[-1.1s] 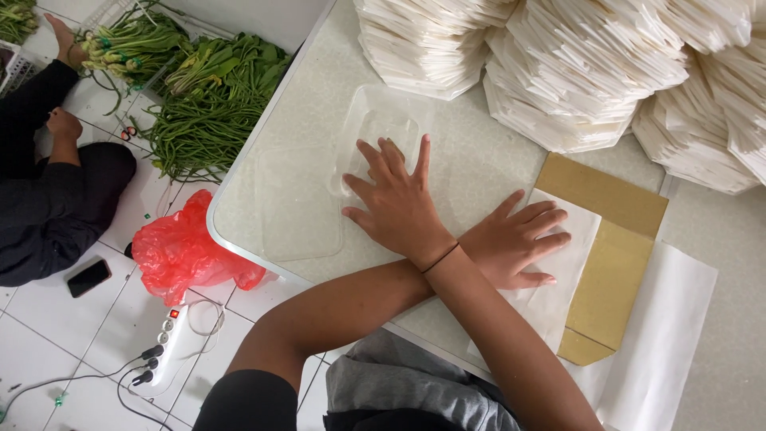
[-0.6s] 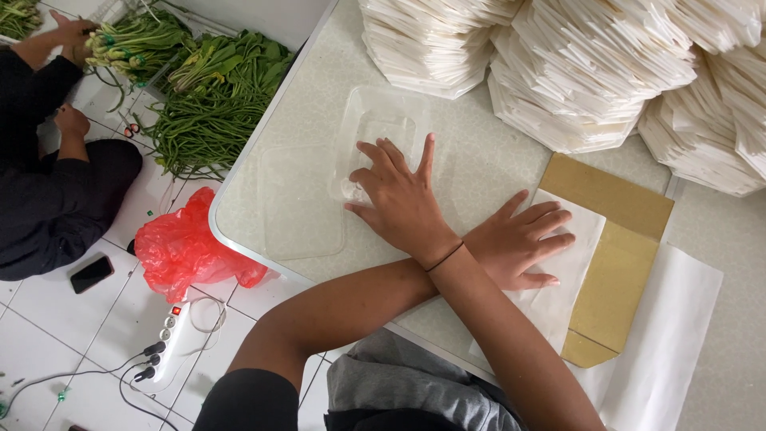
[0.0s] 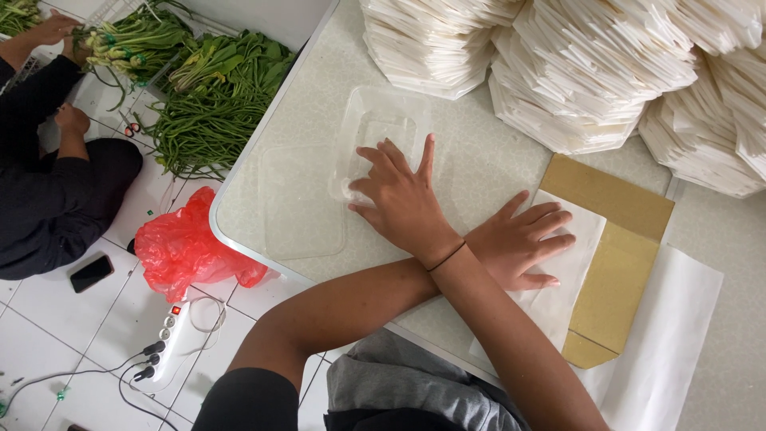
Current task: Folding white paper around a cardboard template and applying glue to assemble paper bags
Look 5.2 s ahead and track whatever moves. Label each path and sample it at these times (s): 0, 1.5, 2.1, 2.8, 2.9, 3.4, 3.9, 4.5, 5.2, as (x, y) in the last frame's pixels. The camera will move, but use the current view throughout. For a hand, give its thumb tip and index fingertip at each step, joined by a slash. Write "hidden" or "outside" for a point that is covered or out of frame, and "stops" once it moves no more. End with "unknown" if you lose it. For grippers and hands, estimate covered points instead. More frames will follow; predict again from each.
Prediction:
left hand: (555, 281)/(571, 244) (515, 186)/(520, 193) (550, 282)/(571, 240) stops
right hand: (355, 206)/(356, 192) (532, 160)/(425, 190) (608, 335)/(589, 293) (603, 348)/(574, 313) (621, 351)/(580, 312) (618, 355)/(571, 318) (622, 362)/(571, 319) (621, 355)/(576, 306) (609, 365)/(565, 324)

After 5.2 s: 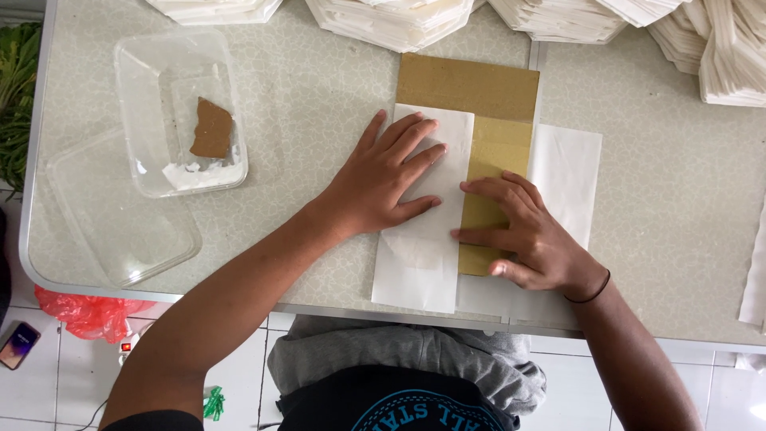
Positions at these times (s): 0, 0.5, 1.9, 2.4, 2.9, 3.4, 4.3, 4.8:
right hand: (492, 272)/(455, 241) (486, 279)/(457, 242) (491, 282)/(460, 248) (495, 283)/(460, 250) (489, 294)/(459, 262) (494, 287)/(458, 260) (483, 282)/(457, 256) (485, 281)/(458, 253)

